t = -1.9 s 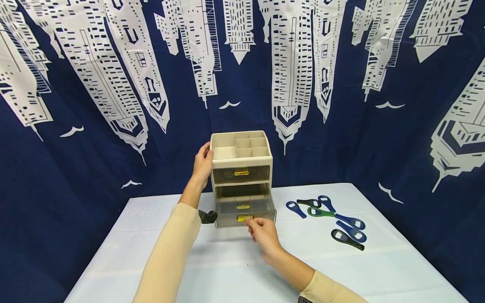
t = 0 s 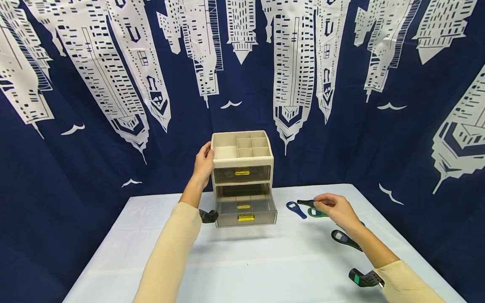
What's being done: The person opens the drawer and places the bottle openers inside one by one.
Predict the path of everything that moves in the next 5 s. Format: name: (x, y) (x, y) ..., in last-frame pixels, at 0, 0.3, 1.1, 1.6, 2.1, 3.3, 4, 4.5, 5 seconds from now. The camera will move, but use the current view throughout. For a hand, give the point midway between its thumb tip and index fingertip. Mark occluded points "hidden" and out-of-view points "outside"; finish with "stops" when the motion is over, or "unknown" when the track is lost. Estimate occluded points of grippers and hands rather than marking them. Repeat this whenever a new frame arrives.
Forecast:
black bottle opener: (346, 240) (346, 240) (345, 237) (344, 236) (330, 218) (246, 194) (234, 196) stops
right hand: (318, 202) (331, 212) (335, 234) (335, 233) (324, 217) (244, 197) (232, 193) (245, 190) (266, 186)

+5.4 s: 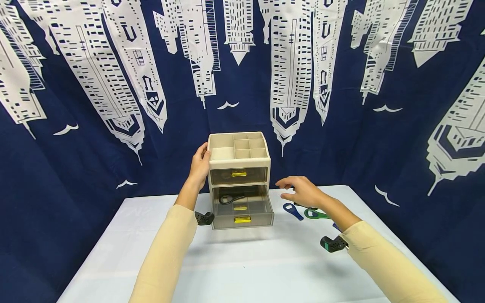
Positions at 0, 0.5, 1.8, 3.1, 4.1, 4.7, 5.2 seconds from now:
blue bottle opener: (350, 234) (350, 234) (346, 231) (308, 204) (251, 195) (232, 199) (229, 212)
right hand: (284, 191) (306, 203) (347, 230) (310, 206) (253, 197) (235, 199) (233, 195)

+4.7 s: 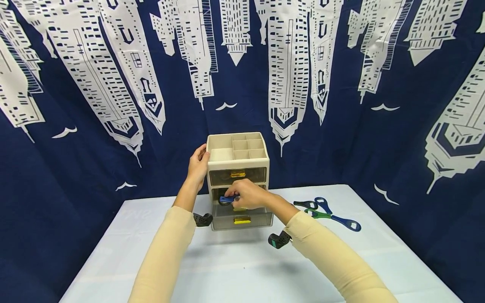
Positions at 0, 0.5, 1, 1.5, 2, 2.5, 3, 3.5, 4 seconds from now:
blue bottle opener: (231, 199) (229, 213) stops
right hand: (234, 200) (232, 195) (250, 193) (264, 191) (290, 191) (319, 196) (341, 210) (348, 223) (349, 221)

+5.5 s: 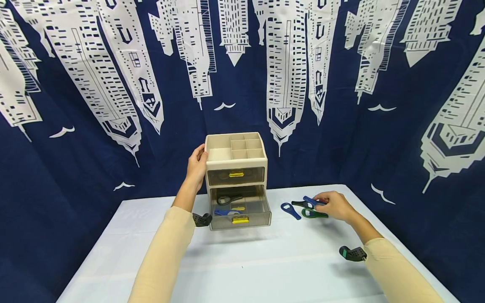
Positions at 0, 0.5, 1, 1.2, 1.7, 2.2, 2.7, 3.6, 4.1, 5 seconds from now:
blue bottle opener: (315, 202) (308, 201) (302, 202) (299, 200) (289, 198) (279, 193) (258, 193) (245, 206) stops
right hand: (319, 205) (312, 204) (306, 204) (303, 203) (294, 200) (283, 196) (262, 194) (253, 192) (252, 198) (244, 234)

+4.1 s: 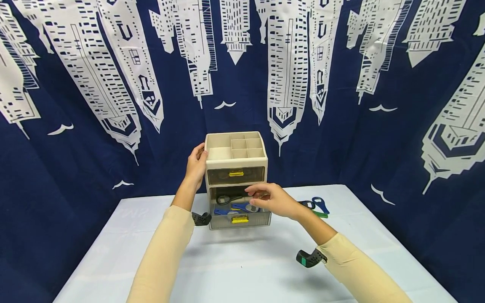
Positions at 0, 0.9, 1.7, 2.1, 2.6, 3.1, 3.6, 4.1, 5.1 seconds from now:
right hand: (252, 198) (244, 234) (244, 231) (243, 225) (244, 220) (243, 218) (242, 216) (243, 214) (242, 210)

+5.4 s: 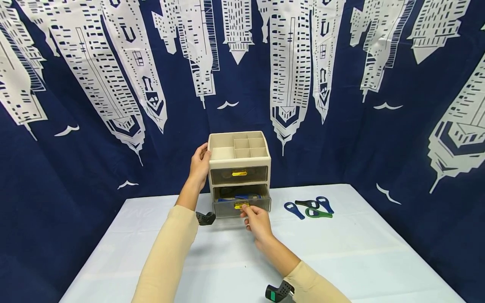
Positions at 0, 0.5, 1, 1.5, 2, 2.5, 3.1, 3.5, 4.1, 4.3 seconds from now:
translucent gray drawer with yellow handle: (242, 202) (241, 202) (241, 200) (240, 198) (240, 195) stops
right hand: (246, 208) (246, 206) (245, 204) (245, 201) (245, 198) (244, 196) (245, 195) (245, 203) (245, 209) (245, 210)

